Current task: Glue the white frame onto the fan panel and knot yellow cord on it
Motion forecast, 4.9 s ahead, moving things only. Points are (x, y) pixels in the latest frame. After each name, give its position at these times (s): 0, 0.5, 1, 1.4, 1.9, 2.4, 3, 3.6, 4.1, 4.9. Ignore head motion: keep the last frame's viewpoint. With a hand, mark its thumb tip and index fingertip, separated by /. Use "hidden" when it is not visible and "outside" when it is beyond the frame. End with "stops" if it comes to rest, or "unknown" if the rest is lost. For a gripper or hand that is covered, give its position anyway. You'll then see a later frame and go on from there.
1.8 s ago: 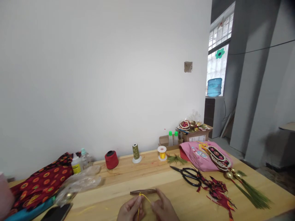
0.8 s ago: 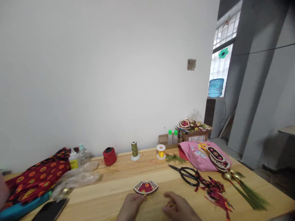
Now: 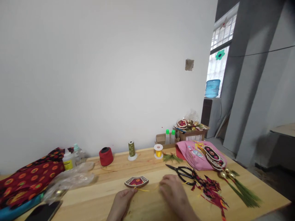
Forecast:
yellow cord: (145, 190) (137, 191) (139, 190) (140, 190) (139, 191) (139, 190) (139, 189) (139, 190) (137, 192) (139, 190)
right hand: (163, 187)/(161, 185) (144, 190)/(142, 194) (143, 189)/(141, 193) (143, 191)/(139, 195) (142, 191)/(138, 197) (142, 190)/(138, 194) (143, 189)/(139, 193) (144, 189)/(140, 193) (138, 193)/(134, 191) (143, 192)/(138, 195)

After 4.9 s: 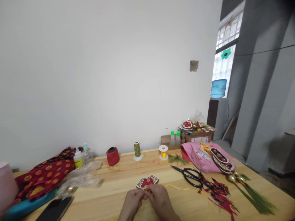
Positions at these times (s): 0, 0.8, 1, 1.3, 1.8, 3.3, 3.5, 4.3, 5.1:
yellow cord: (146, 190) (146, 192) (146, 191) (150, 191) (153, 190) hidden (153, 190) (154, 198) (155, 197)
left hand: (147, 187)/(145, 198) (147, 189)/(147, 193) (147, 189)/(147, 193) (147, 190)/(148, 194) (151, 187)/(151, 198) unknown
right hand: (149, 191)/(145, 194) (155, 185)/(151, 184) (153, 189)/(149, 184) (154, 189)/(151, 190) (155, 189)/(152, 190) unknown

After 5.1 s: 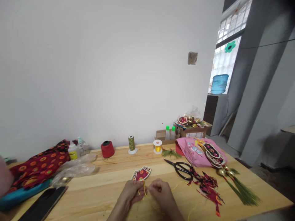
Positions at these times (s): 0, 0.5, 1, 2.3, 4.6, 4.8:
yellow cord: (145, 188) (143, 188) (143, 188) (138, 192) (142, 187) (139, 183)
left hand: (147, 181)/(140, 187) (145, 182)/(142, 186) (147, 181)/(144, 187) (142, 185)/(143, 184) (143, 187)/(134, 192) (139, 183)/(137, 189)
right hand: (150, 188)/(148, 193) (147, 200)/(145, 201) (148, 186)/(145, 188) (143, 182)/(144, 189) (146, 185)/(145, 181) (145, 181)/(143, 182)

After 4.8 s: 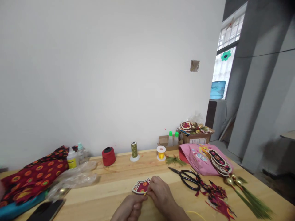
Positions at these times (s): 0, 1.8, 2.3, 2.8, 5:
red fan panel with white frame: (143, 187) hidden (144, 172) stops
yellow cord: (145, 194) (145, 176) stops
right hand: (151, 192)/(149, 193) (151, 172)/(148, 175) (150, 176)/(148, 178) (150, 174)/(147, 176) (146, 173)/(148, 174)

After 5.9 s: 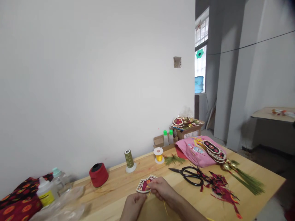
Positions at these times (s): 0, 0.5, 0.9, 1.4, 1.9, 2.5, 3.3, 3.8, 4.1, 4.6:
yellow cord: (148, 191) (150, 192) (151, 188) (150, 185) (148, 187) (146, 189) (146, 189) (145, 191) (147, 191) (147, 192)
left hand: (148, 192)/(145, 205) (150, 194)/(149, 198) (149, 188)/(153, 195) (151, 187)/(154, 194) (149, 189)/(150, 189) (147, 187)/(147, 196) (147, 190)/(145, 185) (146, 192)/(142, 182) (147, 191)/(143, 183) (147, 192)/(142, 185)
right hand: (149, 185)/(150, 190) (150, 184)/(150, 189) (151, 180)/(152, 186) (154, 175)/(154, 180) (153, 180)/(152, 183) (150, 191)/(143, 191) (150, 189)/(147, 191) (149, 190)/(148, 194) (150, 191)/(150, 193) (150, 193)/(150, 194)

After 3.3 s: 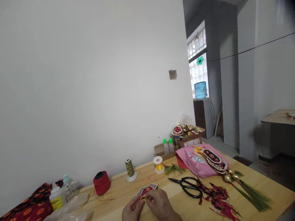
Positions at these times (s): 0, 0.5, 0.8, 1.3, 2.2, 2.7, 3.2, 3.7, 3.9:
red fan panel with white frame: (147, 191) (147, 192) (145, 193) (145, 194) (143, 198) (146, 196) stops
yellow cord: (143, 198) (142, 200) (144, 201) (145, 202) (146, 203) (172, 171) (145, 206) (145, 203) (148, 203)
left hand: (144, 200)/(143, 195) (143, 201)/(141, 191) (144, 201)/(141, 192) (144, 202)/(141, 194) (144, 202)/(141, 196) (143, 202)/(141, 196) (146, 208)/(144, 204) (148, 206)/(148, 210) (148, 206)/(150, 208)
right hand: (148, 199)/(145, 201) (147, 199)/(146, 204) (147, 201)/(148, 203) (147, 203)/(147, 204) (149, 195)/(146, 193) (188, 147)/(180, 146) (153, 205)/(149, 195) (153, 195)/(151, 197) (155, 190)/(153, 194)

